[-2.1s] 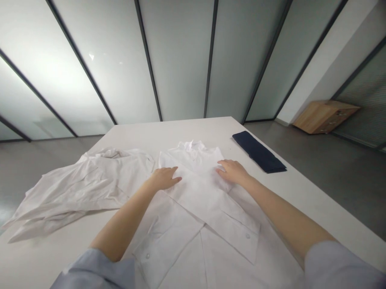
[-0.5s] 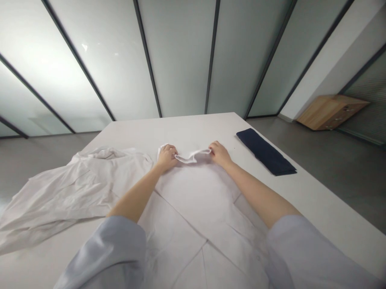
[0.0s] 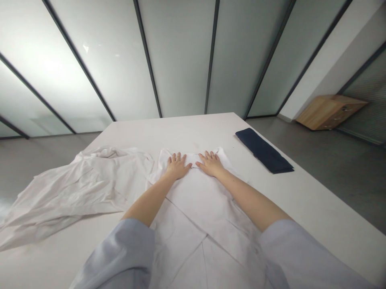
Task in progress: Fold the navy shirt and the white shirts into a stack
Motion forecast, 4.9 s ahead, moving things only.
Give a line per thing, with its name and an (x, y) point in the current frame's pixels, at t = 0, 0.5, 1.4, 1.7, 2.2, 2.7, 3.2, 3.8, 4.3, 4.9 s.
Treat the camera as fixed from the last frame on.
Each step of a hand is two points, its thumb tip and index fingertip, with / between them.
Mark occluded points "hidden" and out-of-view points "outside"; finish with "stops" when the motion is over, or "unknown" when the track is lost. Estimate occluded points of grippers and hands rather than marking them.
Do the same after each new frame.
white shirt: (199, 221) (200, 218) (199, 184) (196, 172) (194, 159) stops
left hand: (191, 163)/(185, 154) (197, 175)/(187, 164) (197, 172)/(186, 162) (192, 168)/(182, 159) (187, 161)/(181, 152) (180, 177)/(176, 168) (180, 179)/(180, 172) (180, 179)/(182, 176) (184, 182)/(183, 177) (190, 196)/(189, 181)
right hand: (196, 161)/(199, 154) (196, 161)/(200, 152) (198, 163)/(201, 155) (196, 164)/(198, 157) (199, 166)/(202, 157) (211, 175)/(210, 168) (214, 177)/(212, 170) (215, 175)/(212, 176) (213, 179)/(210, 178) (211, 182)/(207, 176)

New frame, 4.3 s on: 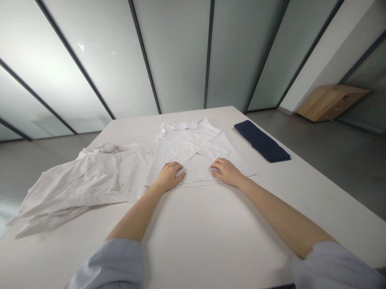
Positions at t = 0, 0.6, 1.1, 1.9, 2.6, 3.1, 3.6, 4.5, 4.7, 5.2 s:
white shirt: (195, 152) (195, 152) (194, 150) (192, 146) (194, 145) (199, 164) (195, 153) stops
left hand: (184, 174)/(183, 170) (190, 186)/(189, 173) (190, 179)/(190, 177) (172, 173)/(178, 166) (152, 170)/(160, 163) (142, 180)/(147, 180) (153, 135)/(151, 131) (179, 162)/(172, 155) (174, 162)/(166, 155) (175, 163)/(167, 154)
right hand: (213, 171)/(210, 170) (210, 173)/(207, 168) (205, 183)/(203, 173) (223, 166)/(214, 161) (237, 163)/(227, 157) (262, 171)/(256, 169) (229, 120)/(230, 116) (210, 162)/(212, 154) (212, 161)/(213, 154) (219, 158)/(222, 151)

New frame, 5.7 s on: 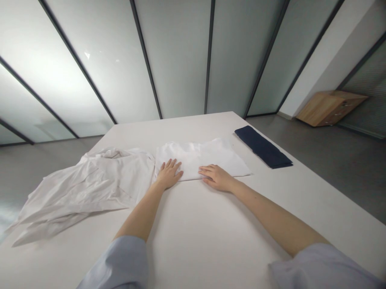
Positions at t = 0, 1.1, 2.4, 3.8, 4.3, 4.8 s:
white shirt: (199, 160) (204, 172) (199, 181) (197, 144) (194, 157) (194, 158)
right hand: (204, 178)/(198, 174) (218, 162)/(217, 161) (220, 162)/(218, 153) (225, 126)/(223, 124) (221, 170)/(213, 167) (218, 171)/(212, 166)

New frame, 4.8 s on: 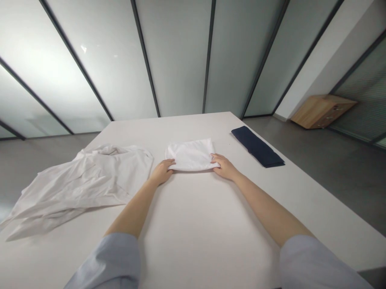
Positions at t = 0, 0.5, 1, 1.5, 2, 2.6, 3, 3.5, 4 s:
white shirt: (191, 157) (192, 159) (191, 157) (191, 161) (190, 162) (191, 164) (193, 164) (193, 164) (202, 163)
left hand: (171, 172)/(177, 164) (172, 172)/(176, 163) (169, 166)/(174, 162) (168, 159)/(170, 161) (171, 162)/(168, 151) (183, 174)/(177, 158) (169, 164)/(166, 154) (170, 167)/(167, 157) (170, 166)/(167, 157)
right hand: (214, 169)/(208, 164) (213, 170)/(207, 163) (215, 164)/(210, 162) (214, 160)/(213, 159) (210, 162)/(210, 152) (203, 168)/(204, 159) (207, 165)/(208, 162) (207, 168)/(210, 167) (218, 164)/(218, 162)

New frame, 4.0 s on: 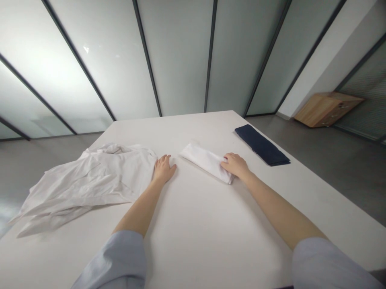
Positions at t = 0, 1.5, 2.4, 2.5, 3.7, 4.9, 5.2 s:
white shirt: (206, 162) (233, 155) (256, 141) (258, 140) (263, 140) stops
right hand: (222, 163)/(222, 160) (236, 151)/(240, 153) unknown

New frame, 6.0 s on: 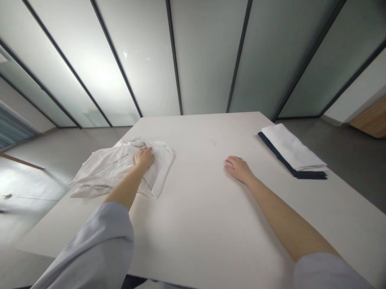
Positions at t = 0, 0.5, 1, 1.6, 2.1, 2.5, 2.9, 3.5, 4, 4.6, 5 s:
white shirt: (127, 167) (148, 133) (204, 148) (198, 149) (202, 150) (203, 157) (207, 161) (221, 152) (217, 152) stops
left hand: (150, 156)/(152, 151) (165, 122)/(170, 118) (202, 163)/(200, 153) (197, 162)/(198, 155) (187, 158)/(190, 154) (191, 162)/(196, 162) (188, 158)/(189, 158) (207, 167)/(205, 162) (198, 158)/(195, 159) (197, 159)/(193, 159) (198, 164)/(192, 154)
right hand: (226, 166)/(225, 162) (226, 165)/(225, 162) (246, 154)/(248, 145) (222, 170)/(220, 174) (243, 155)/(240, 158) (222, 172)/(218, 158) (208, 184)/(208, 175) (217, 167)/(219, 160) (226, 163)/(228, 161) (215, 169)/(215, 164) (230, 158)/(229, 164)

